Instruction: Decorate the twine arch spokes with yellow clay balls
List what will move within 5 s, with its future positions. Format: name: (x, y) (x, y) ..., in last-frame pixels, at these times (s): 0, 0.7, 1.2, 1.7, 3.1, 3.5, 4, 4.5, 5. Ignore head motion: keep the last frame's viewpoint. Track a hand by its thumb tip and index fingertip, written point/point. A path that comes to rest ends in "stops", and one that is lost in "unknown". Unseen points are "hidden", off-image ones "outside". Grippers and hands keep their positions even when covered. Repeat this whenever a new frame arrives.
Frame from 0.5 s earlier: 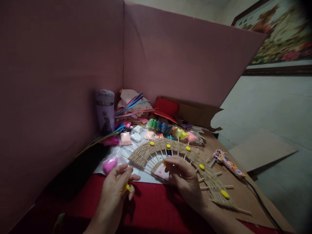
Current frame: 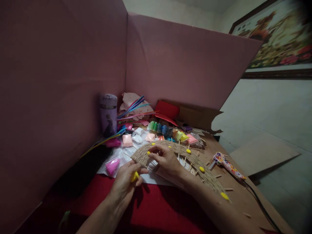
small yellow clay ball: (149, 153) (144, 155) stops
left hand: (143, 164)/(144, 160) (142, 164)/(140, 158) (141, 164)/(141, 158) (141, 166)/(140, 159) (142, 167)/(141, 160) (143, 168)/(142, 158) stops
right hand: (150, 154)/(149, 153) (145, 155)/(143, 155) (143, 155)/(143, 156) (145, 156)/(141, 154) (150, 163)/(142, 157) (147, 163)/(141, 158) (139, 154)/(146, 155) (146, 154)/(145, 154) (143, 157)/(142, 157)

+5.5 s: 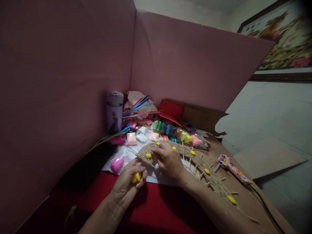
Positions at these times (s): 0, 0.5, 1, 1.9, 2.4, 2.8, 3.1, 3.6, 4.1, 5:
twine arch with wooden spokes: (186, 158) (186, 158) (187, 157) (186, 157) (187, 157) (187, 157) (187, 157) (187, 157) (177, 159) (184, 160)
left hand: (148, 169)/(147, 158) (148, 168)/(147, 158) (148, 169)/(147, 158) (148, 169)/(147, 158) (147, 169)/(147, 158) (148, 169)/(147, 158) (148, 169)/(147, 159) (148, 169)/(147, 158) (148, 168)/(147, 159) (141, 159)/(143, 160)
right hand: (153, 155)/(151, 157) (154, 157)/(148, 155) (150, 155)/(148, 154) (155, 159)/(148, 158) (155, 160)/(149, 157) (157, 161)/(149, 156) (156, 161)/(149, 156) (153, 161)/(148, 159) (182, 151)/(174, 143) (215, 164)/(214, 166)

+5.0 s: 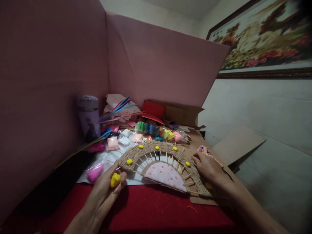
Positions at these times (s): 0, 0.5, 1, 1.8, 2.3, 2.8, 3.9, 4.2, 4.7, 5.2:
twine arch with wooden spokes: (166, 157) (166, 158) (166, 158) (166, 158) (161, 136) (158, 130) (161, 134) stops
large yellow clay lump: (116, 180) (115, 181) (115, 181) (114, 183) (109, 169) (124, 151) hidden hidden (148, 159) (165, 151)
small yellow clay ball: (129, 162) (129, 162) (129, 162) (129, 165) (126, 151) (132, 142) (133, 148) stops
left hand: (121, 164)/(123, 165) (124, 165)/(124, 167) (123, 166)/(123, 170) (122, 166)/(121, 172) (118, 153)/(116, 157) (128, 143)/(127, 142) (143, 146)/(142, 154) (150, 149)/(147, 156) (153, 154)/(152, 152) (157, 155)/(153, 154)
right hand: (194, 156)/(194, 159) (197, 155)/(196, 158) (192, 155)/(190, 158) (179, 148)/(181, 152) (179, 122)/(178, 125) (171, 120)/(169, 120) (155, 152)/(156, 155) (155, 156)/(154, 159) (152, 165)/(151, 156) (162, 153)/(159, 147)

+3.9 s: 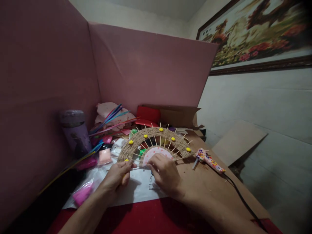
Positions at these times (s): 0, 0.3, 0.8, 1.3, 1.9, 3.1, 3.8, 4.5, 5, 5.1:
large yellow clay lump: hidden hidden (140, 174) (158, 163) hidden hidden (171, 154) (172, 159) (173, 163) (174, 165)
left hand: (135, 159)/(136, 168) (141, 163)/(140, 170) (145, 169)/(145, 164) (149, 169)/(148, 166) (146, 168)/(145, 167) (144, 172)/(147, 175) (157, 159)/(153, 148) (153, 162)/(152, 158) (152, 160)/(150, 167) (152, 159)/(148, 166)
right hand: (149, 164)/(150, 167) (149, 169)/(149, 171) (145, 180)/(144, 170) (155, 165)/(152, 159) (151, 172)/(161, 185) unknown

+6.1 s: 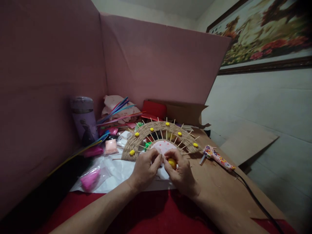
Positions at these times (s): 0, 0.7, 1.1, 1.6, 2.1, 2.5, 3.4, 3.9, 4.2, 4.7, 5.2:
large yellow clay lump: (172, 163) (174, 155) (166, 158) (164, 156) (165, 155) (163, 155) (162, 160) (164, 160) (165, 159) (162, 154) (159, 158)
left hand: (161, 155)/(160, 164) (156, 156)/(154, 163) (159, 155)/(158, 163) (159, 154)/(158, 162) (160, 158)/(158, 164) (160, 156)/(157, 163) (159, 154)/(157, 160) (158, 153)/(157, 161) (167, 162)/(163, 156) (163, 153)/(162, 151) (159, 157)/(159, 159)
right hand: (165, 160)/(164, 157) (169, 158)/(168, 150) (164, 164)/(162, 152) (165, 159)/(162, 152) (166, 157)/(164, 154) (166, 160)/(162, 156) (163, 157)/(161, 156) (164, 154)/(163, 161) (165, 153)/(167, 161) (165, 153)/(167, 161) (164, 158)/(166, 166)

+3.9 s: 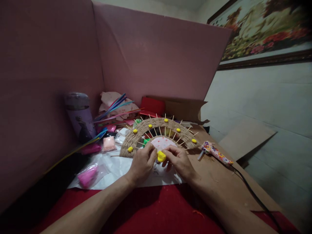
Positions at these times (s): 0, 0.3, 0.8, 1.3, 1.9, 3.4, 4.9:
large yellow clay lump: (161, 157) (162, 155) (159, 150) (156, 154) (160, 155) (157, 155) (164, 152)
left hand: (156, 150)/(155, 157) (165, 158)/(161, 153) (161, 149)/(160, 147) (157, 153)/(157, 156) (164, 157)/(162, 149) (154, 157)/(152, 157) (164, 156)/(162, 152)
right hand: (161, 150)/(161, 157) (163, 149)/(165, 157) (163, 150)/(165, 157) (162, 154)/(164, 162) (163, 152)/(164, 159) (158, 163)/(158, 169) (167, 149)/(167, 158)

